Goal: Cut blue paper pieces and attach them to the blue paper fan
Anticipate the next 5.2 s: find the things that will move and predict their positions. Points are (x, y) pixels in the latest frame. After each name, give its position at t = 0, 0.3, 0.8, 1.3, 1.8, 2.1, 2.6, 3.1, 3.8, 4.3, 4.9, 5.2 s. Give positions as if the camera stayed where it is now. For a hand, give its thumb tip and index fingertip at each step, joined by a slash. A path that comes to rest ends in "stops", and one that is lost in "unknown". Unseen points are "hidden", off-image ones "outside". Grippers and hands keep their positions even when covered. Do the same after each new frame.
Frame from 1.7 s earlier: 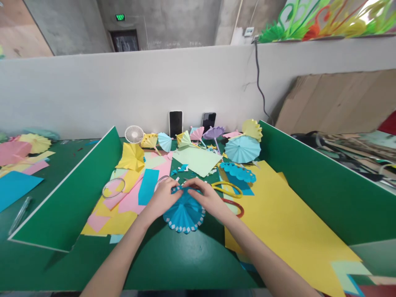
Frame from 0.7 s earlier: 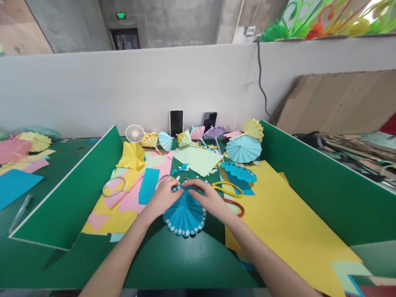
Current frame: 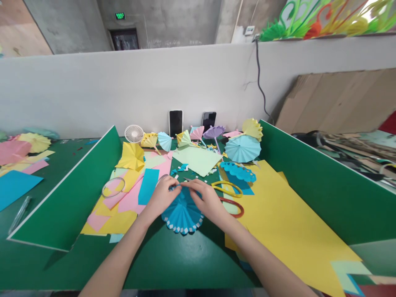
blue pleated paper fan with white tape squares: (183, 210) (181, 209) (185, 213) (188, 217) stops
scissors with red and yellow handles: (217, 194) (217, 194) (217, 194) (210, 189) (210, 189) (208, 179) (201, 188) (200, 188) (200, 188) (208, 178) (200, 187) (200, 188)
thin roll of white double-sided tape: (163, 186) (163, 186) (163, 186) (162, 199) (162, 199) (162, 199) hidden hidden hidden (169, 192) hidden hidden
left hand: (181, 186)/(179, 191) (181, 186)/(180, 191) (184, 185)/(182, 190) (172, 175)/(173, 175) (168, 171)/(172, 170) (170, 174)/(169, 162) (177, 178)/(178, 180) (180, 179)/(181, 182) (179, 180)/(180, 184) (176, 175)/(176, 178) (177, 176)/(177, 180) (177, 176)/(178, 181)
right hand: (191, 190)/(177, 185) (189, 189)/(180, 179) (191, 190)/(182, 187) (213, 188)/(216, 184) (215, 197)/(219, 192) (206, 192)/(211, 182) (197, 205)/(200, 191) (196, 205)/(201, 194) (197, 203)/(204, 196) (201, 193)/(209, 187) (196, 207)/(197, 189) (194, 205)/(196, 191)

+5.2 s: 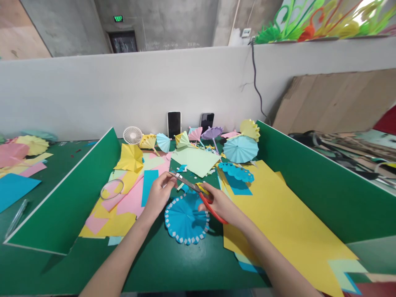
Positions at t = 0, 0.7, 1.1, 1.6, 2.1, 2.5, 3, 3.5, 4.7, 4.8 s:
scissors with red and yellow handles: (199, 189) (199, 189) (200, 189) (208, 183) (215, 190) (219, 192) stops
thin roll of white double-sided tape: hidden hidden hidden (159, 201) (160, 195) (161, 191) stops
left hand: (176, 178)/(176, 182) (177, 178)/(177, 183) (176, 179)/(176, 183) (168, 173)/(167, 176) (168, 176)/(171, 165) (178, 180)/(179, 185) (189, 198)/(186, 195) (186, 199)/(186, 197) (184, 193)/(185, 196) (183, 192)/(185, 196)
right hand: (193, 206)/(195, 192) (193, 201)/(202, 197) (193, 200)/(200, 195) (205, 193)/(209, 186) (223, 197)/(225, 196) (204, 183)/(202, 186) (199, 181)/(197, 182) (200, 178)/(197, 181) (190, 192)/(187, 194) (189, 192)/(185, 194)

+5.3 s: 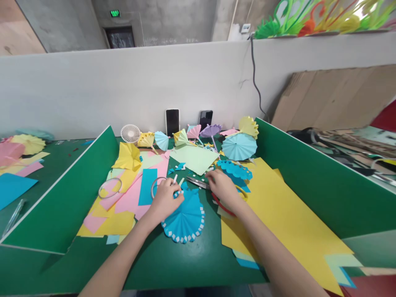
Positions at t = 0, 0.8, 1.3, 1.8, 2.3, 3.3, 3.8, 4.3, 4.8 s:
scissors with red and yellow handles: (214, 189) (214, 189) (214, 189) (214, 189) (214, 189) (205, 181) (202, 181) stops
thin roll of white double-sided tape: (160, 188) (160, 188) (160, 188) (160, 189) (160, 189) (154, 182) (158, 197) stops
left hand: (181, 192)/(182, 196) (184, 191)/(182, 196) (184, 191)/(182, 196) (184, 191)/(183, 195) (184, 192)/(182, 195) (174, 176)/(174, 171) (175, 173)/(176, 176) unknown
right hand: (209, 177)/(203, 177) (202, 182)/(195, 181) (201, 180)/(197, 183) (199, 179)/(196, 182) (220, 185)/(218, 186) (201, 194)/(212, 179) (198, 193)/(206, 178) (199, 192)/(207, 174) (200, 193)/(207, 175)

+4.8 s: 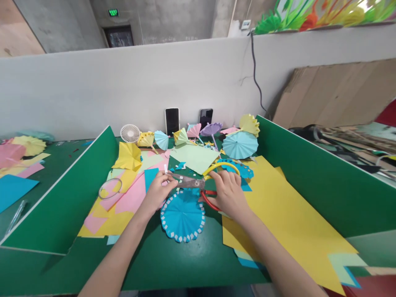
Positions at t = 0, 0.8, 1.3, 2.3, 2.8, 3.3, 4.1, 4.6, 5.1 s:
scissors with red and yellow handles: (201, 184) (202, 192) (202, 189) (201, 180) (198, 179) stops
left hand: (177, 181)/(175, 186) (180, 195)/(182, 187) (174, 184)/(178, 185) (181, 170)/(179, 179) (183, 167)/(182, 179) stops
right hand: (200, 192)/(208, 174) (202, 195)/(206, 180) (202, 193)/(207, 177) (213, 184)/(202, 173) (195, 174)/(188, 177) (194, 172)/(189, 176) (194, 174)/(188, 177) (191, 177)/(190, 180) (192, 174)/(192, 179)

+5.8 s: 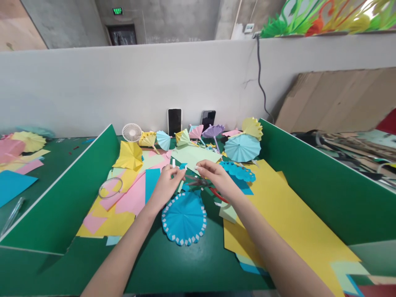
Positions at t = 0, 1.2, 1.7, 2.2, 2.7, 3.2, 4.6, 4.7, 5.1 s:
scissors with red and yellow handles: (204, 182) (231, 166) (213, 172) (212, 175) (209, 173) (198, 172) stops
thin roll of white double-sided tape: hidden hidden (176, 169) (177, 162) (178, 165) (160, 200) (159, 200) (160, 200) hidden
left hand: (185, 168)/(185, 181) (187, 171)/(190, 174) (195, 172)/(198, 171) (198, 170)/(200, 170) (199, 171)/(199, 168) (181, 164)/(182, 168) (178, 167)/(179, 170) stops
right hand: (197, 167)/(198, 171) (238, 159)/(254, 162) (209, 170)/(220, 168) (204, 173)/(210, 170) (205, 171)/(211, 169) (208, 169)/(211, 175) (204, 194)/(201, 193) (204, 195)/(201, 192) (204, 192)/(201, 192)

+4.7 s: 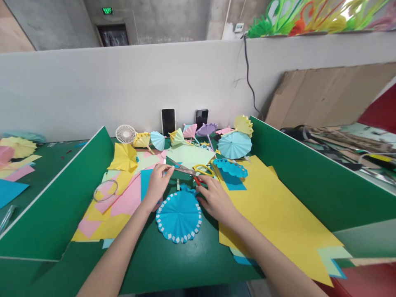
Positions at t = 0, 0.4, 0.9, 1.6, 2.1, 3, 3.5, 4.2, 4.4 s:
right hand: (199, 194)/(196, 191) (199, 190)/(196, 190) (196, 189)/(197, 194) (198, 189)/(194, 188) (199, 187)/(190, 183) (206, 175)/(198, 171) (199, 183)/(198, 170) (191, 189)/(193, 178) (190, 192)/(192, 180)

